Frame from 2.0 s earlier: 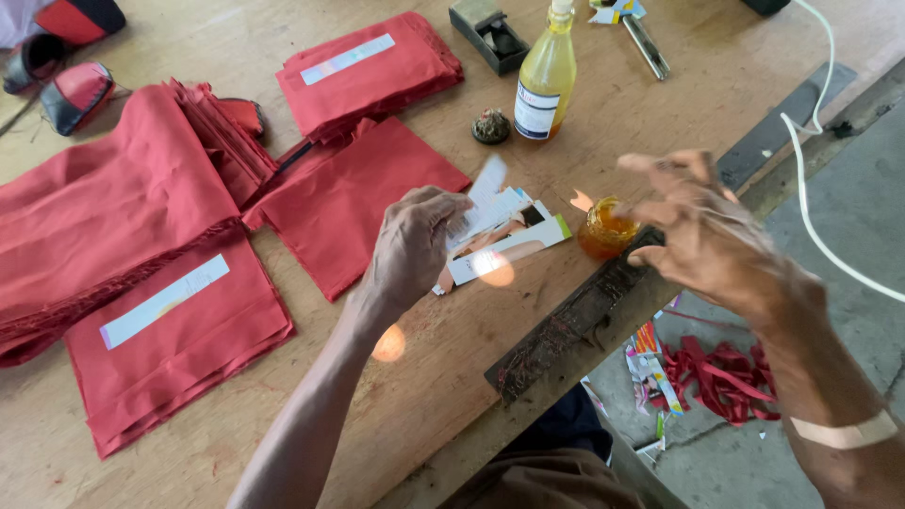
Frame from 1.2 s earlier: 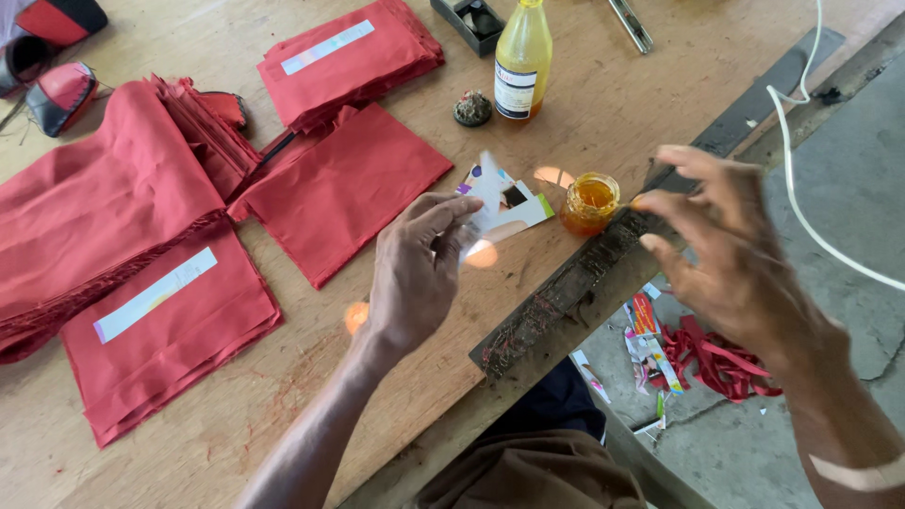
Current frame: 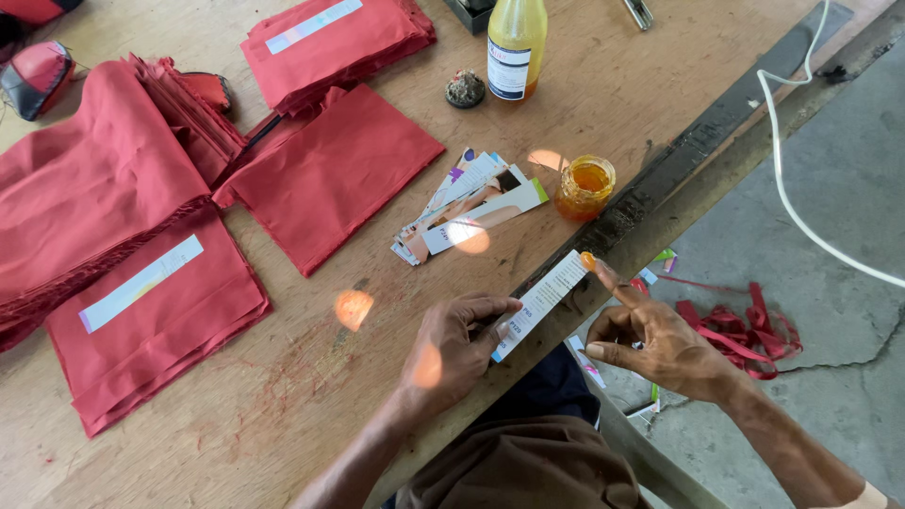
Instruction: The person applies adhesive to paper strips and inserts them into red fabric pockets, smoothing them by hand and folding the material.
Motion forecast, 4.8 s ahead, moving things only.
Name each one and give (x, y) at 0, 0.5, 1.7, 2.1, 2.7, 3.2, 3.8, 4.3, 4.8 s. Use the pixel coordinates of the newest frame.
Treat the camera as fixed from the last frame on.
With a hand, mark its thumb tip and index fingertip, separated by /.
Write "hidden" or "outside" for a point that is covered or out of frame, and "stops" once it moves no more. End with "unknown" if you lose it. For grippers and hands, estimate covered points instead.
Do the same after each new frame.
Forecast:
left hand: (510, 326)/(519, 305) (465, 320)/(475, 298) (440, 315)/(434, 291) (439, 313)/(436, 290) (428, 315)/(425, 301) (497, 369)/(486, 343) (498, 359)/(493, 337) (493, 360)/(488, 335) (486, 351)/(484, 322)
right hand: (591, 353)/(598, 254) (555, 399)/(537, 298) (579, 327)/(573, 226) (554, 375)/(523, 293) (547, 381)/(490, 323) (577, 360)/(517, 317) (561, 335)/(549, 267) (529, 354)/(521, 301) (527, 353)/(520, 301)

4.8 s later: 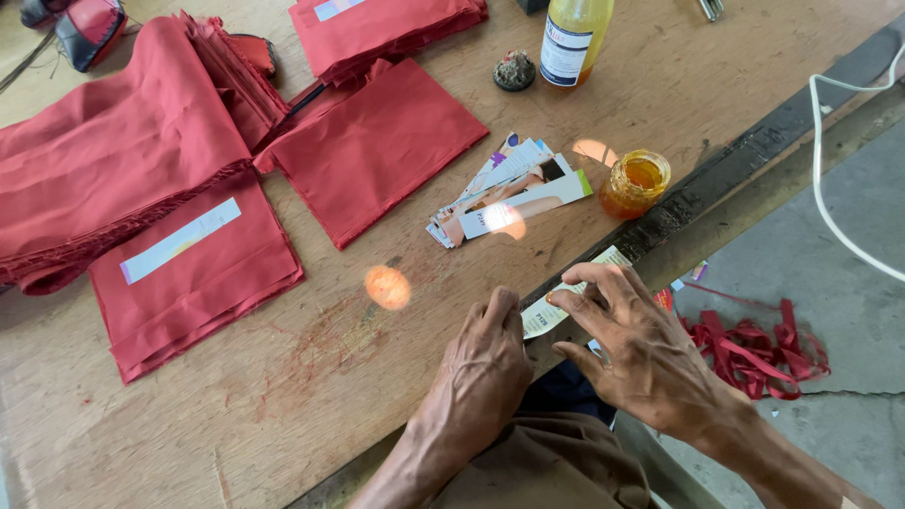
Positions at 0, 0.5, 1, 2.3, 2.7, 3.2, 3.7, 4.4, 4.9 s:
paper strip with blue and black photo: (568, 294) (581, 287) (655, 246) (576, 294) (630, 272) (576, 306) (551, 305) (462, 362) (430, 373)
red fabric piece: (375, 148) (375, 148) (375, 148) (397, 155) (342, 128) (389, 315) (391, 344) (370, 354) (370, 354)
left hand: (515, 346)/(515, 316) (525, 345)/(516, 309) (505, 350)/(507, 303) (364, 149)/(346, 133) (332, 207)/(353, 175) (373, 441)/(396, 385) (389, 491)/(409, 435) (401, 432)/(406, 372) (371, 421)/(362, 423)
right hand: (558, 354)/(557, 300) (534, 336)/(534, 312) (662, 255)/(673, 244) (603, 301)/(610, 276) (676, 275)/(685, 262) (622, 310)/(626, 293) (588, 303)/(592, 282) (535, 331)/(520, 314) (502, 338)/(499, 331)

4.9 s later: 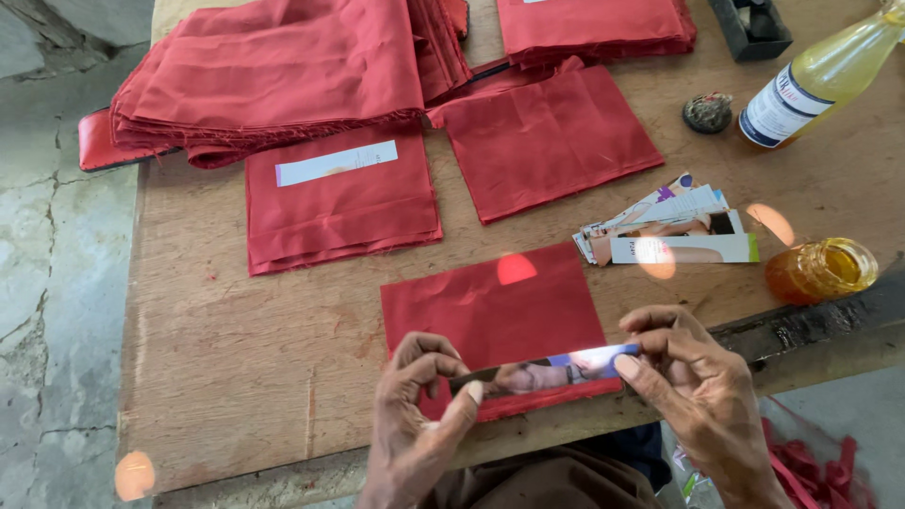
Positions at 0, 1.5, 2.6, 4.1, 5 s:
paper strip with blue and black photo: (544, 372) (485, 297) stops
left hand: (475, 394)/(464, 393) (429, 313)/(417, 317) (367, 287)/(300, 261) (424, 315)/(360, 258) (500, 344)/(478, 279)
right hand: (625, 365)/(623, 358) (540, 291)/(553, 281) (643, 273)/(666, 234) (581, 311)/(610, 242) (560, 325)/(562, 265)

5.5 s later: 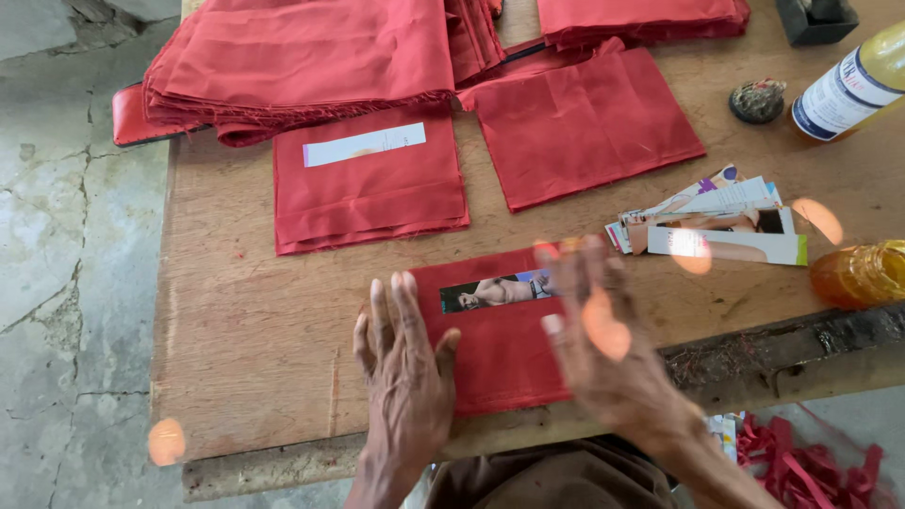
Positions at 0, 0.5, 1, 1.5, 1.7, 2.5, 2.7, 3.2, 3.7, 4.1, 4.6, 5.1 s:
paper strip with blue and black photo: (506, 290) (506, 290) (513, 290) (523, 289) (491, 280) (580, 246) (607, 236) (588, 248) (570, 259) (383, 176) (357, 147) (361, 138)
red fabric piece: (506, 331) (529, 329) (528, 359) (507, 322) (484, 297) (597, 293) (641, 274) (560, 291) (499, 294) (392, 220) (362, 177) (381, 172)
left hand: (453, 331)/(395, 277) (432, 291)/(401, 227) (510, 340)/(405, 199) (417, 304)/(295, 216) (384, 304)/(276, 236) (562, 277)/(539, 127) (517, 262)/(486, 152) (525, 303)/(546, 271) (400, 322)/(405, 292) (292, 212)/(235, 125) (301, 161)/(241, 85) (321, 142)/(298, 68)
right hand: (544, 325)/(560, 251) (590, 298)/(628, 205) (519, 318)/(477, 181) (533, 299)/(554, 131) (576, 284)/(600, 136) (630, 283)/(654, 180) (732, 244)/(863, 118) (608, 263)/(546, 137) (611, 250)/(609, 121) (507, 162)/(548, 29) (453, 127)/(464, 57) (471, 171)/(486, 97)

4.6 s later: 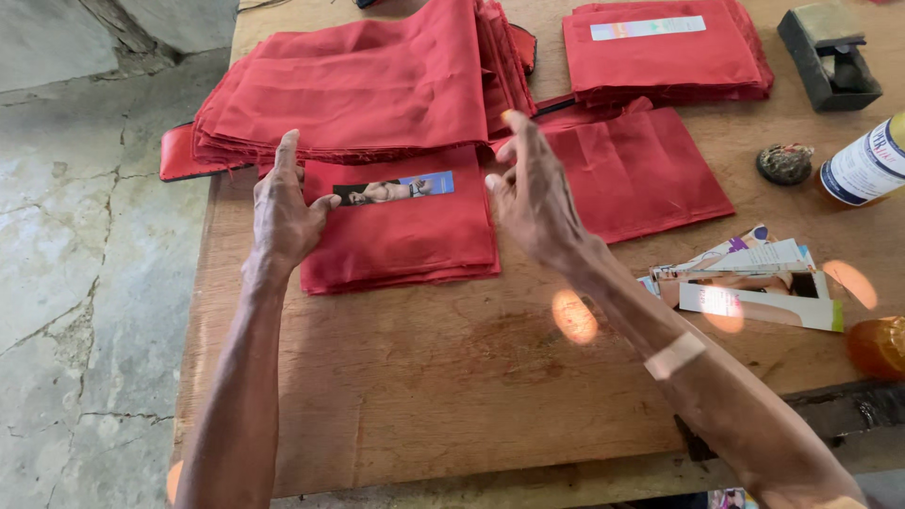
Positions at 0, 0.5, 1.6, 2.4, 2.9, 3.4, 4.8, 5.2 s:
red fabric piece: (396, 219) (417, 217) (410, 221) stops
white paper strip with green end: (759, 307) (759, 307) (759, 307) (759, 307) (781, 294) (823, 282) (801, 419) (805, 421)
left hand: (337, 201)/(287, 129) (361, 186)/(348, 120) (653, 271)/(641, 159) (796, 223)/(799, 167) (720, 275)/(734, 266) (782, 263)/(789, 257) (768, 418)/(786, 407) (777, 423)/(794, 412)
right hand: (491, 178)/(508, 115) (512, 223)/(531, 156) (691, 258)/(560, 225) (881, 419)/outside outside outside (849, 504)/(890, 393) (819, 500)/(869, 395)

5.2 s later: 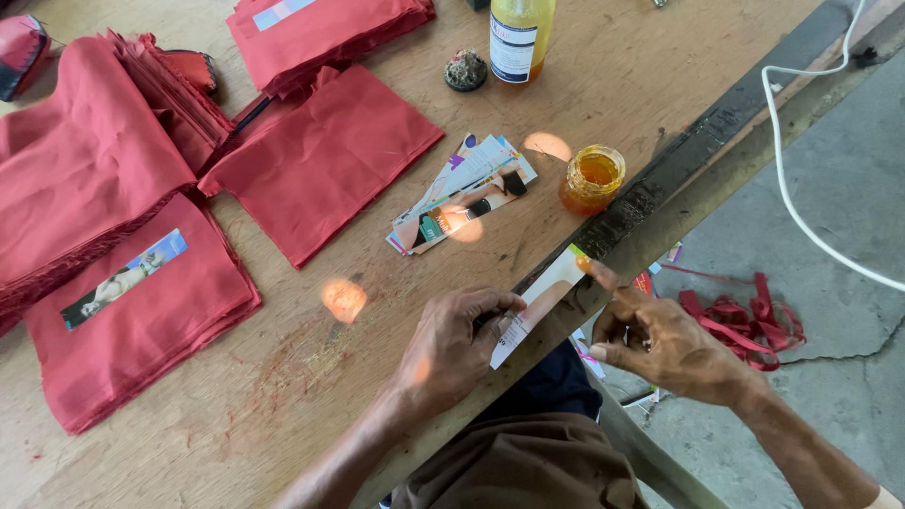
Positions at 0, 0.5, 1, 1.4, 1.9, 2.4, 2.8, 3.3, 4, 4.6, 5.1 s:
left hand: (511, 322)/(523, 304) (451, 315)/(450, 288) (440, 326)/(433, 301) (441, 332)/(433, 306) (438, 330)/(432, 305) (436, 333)/(426, 306) (433, 334)/(423, 309) (490, 371)/(479, 348) (490, 351)/(487, 345) (495, 369)/(490, 345) (494, 353)/(489, 339)
right hand: (590, 356)/(594, 252) (540, 416)/(509, 321) (593, 350)/(596, 248) (601, 343)/(603, 259) (540, 399)/(499, 315) (549, 389)/(502, 323) (557, 388)/(491, 338) (598, 349)/(528, 301) (574, 356)/(566, 291) (515, 367)/(503, 312) (501, 354)/(493, 317)

